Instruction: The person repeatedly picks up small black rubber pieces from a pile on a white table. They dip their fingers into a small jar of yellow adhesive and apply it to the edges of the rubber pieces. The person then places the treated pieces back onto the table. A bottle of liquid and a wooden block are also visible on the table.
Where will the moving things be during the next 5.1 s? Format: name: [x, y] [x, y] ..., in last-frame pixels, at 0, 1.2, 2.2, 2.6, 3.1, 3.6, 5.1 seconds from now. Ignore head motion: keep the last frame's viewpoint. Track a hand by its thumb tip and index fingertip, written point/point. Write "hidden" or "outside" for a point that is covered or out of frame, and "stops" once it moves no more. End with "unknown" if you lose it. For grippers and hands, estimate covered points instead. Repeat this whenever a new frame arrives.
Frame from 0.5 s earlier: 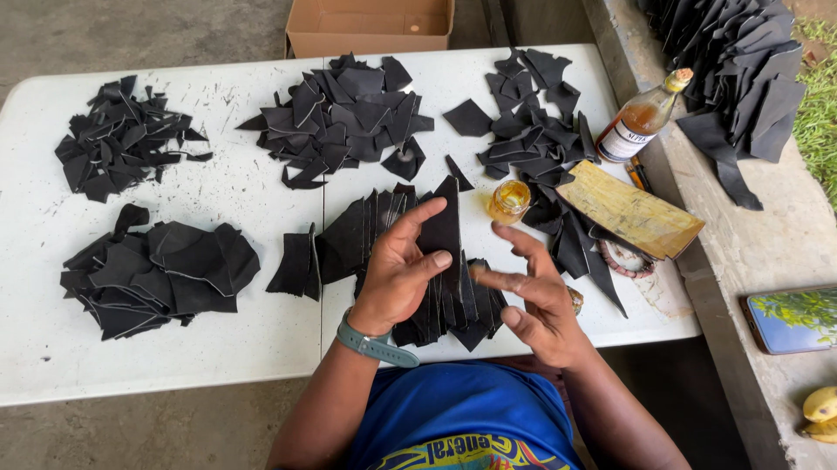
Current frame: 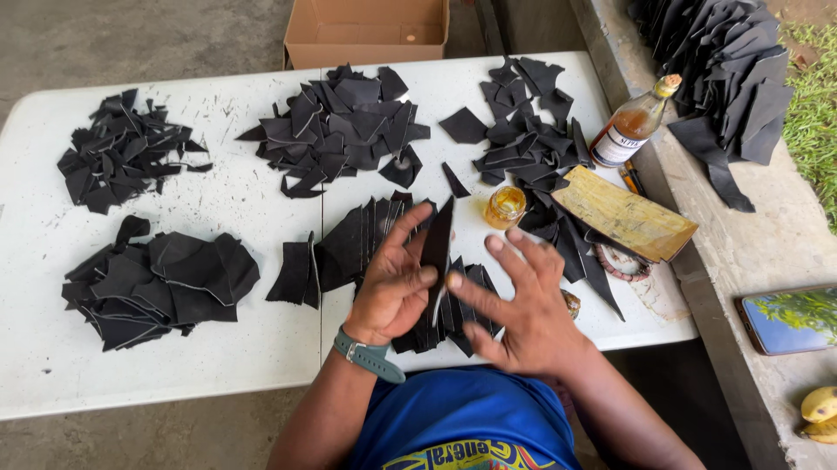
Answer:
pointed black rubber piece: [438, 248] [466, 277] [359, 257] [335, 235] [331, 263] [344, 238] [344, 238]
four-sided black rubber piece: [463, 127] [463, 127] [463, 127] [463, 127] [454, 130] [453, 112] [435, 234]
left hand: [433, 275]/[429, 208] [415, 257]/[446, 230] [372, 267]/[365, 258] [319, 254]/[326, 251] [331, 252]/[342, 252] [404, 215]/[402, 190] [421, 228]/[430, 220]
right hand: [468, 327]/[456, 284] [540, 290]/[551, 245] [571, 233]/[609, 181] [514, 161]/[513, 101] [454, 152]/[461, 85] [479, 123]/[512, 49] [507, 232]/[513, 203]

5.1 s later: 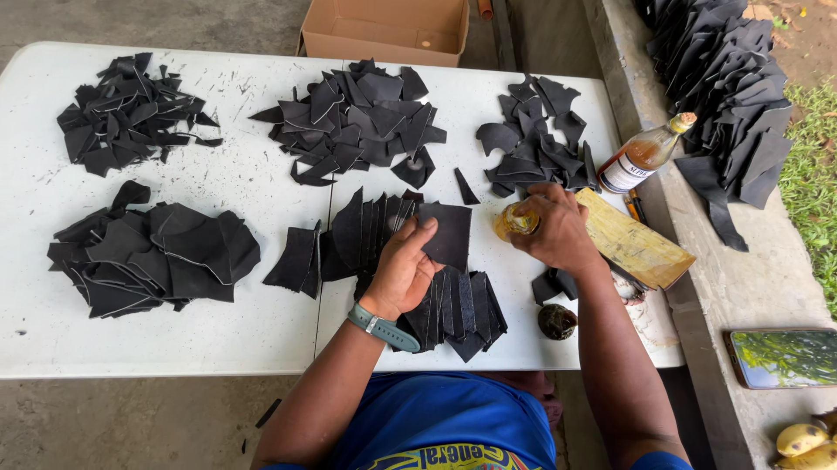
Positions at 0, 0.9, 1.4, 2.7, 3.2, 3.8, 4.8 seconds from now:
four-sided black rubber piece: [446, 234] [464, 259] [459, 240] [462, 247] [458, 251] [458, 268] [443, 268]
left hand: [432, 226]/[440, 219] [460, 271]/[469, 232] [466, 266]/[468, 213] [462, 271]/[466, 218] [455, 274]/[460, 221] [453, 286]/[465, 235] [439, 272]/[446, 241]
right hand: [512, 241]/[521, 213] [499, 289]/[498, 238] [502, 328]/[504, 275] [489, 346]/[471, 301] [486, 342]/[470, 288] [495, 277]/[490, 236] [508, 243]/[514, 217]

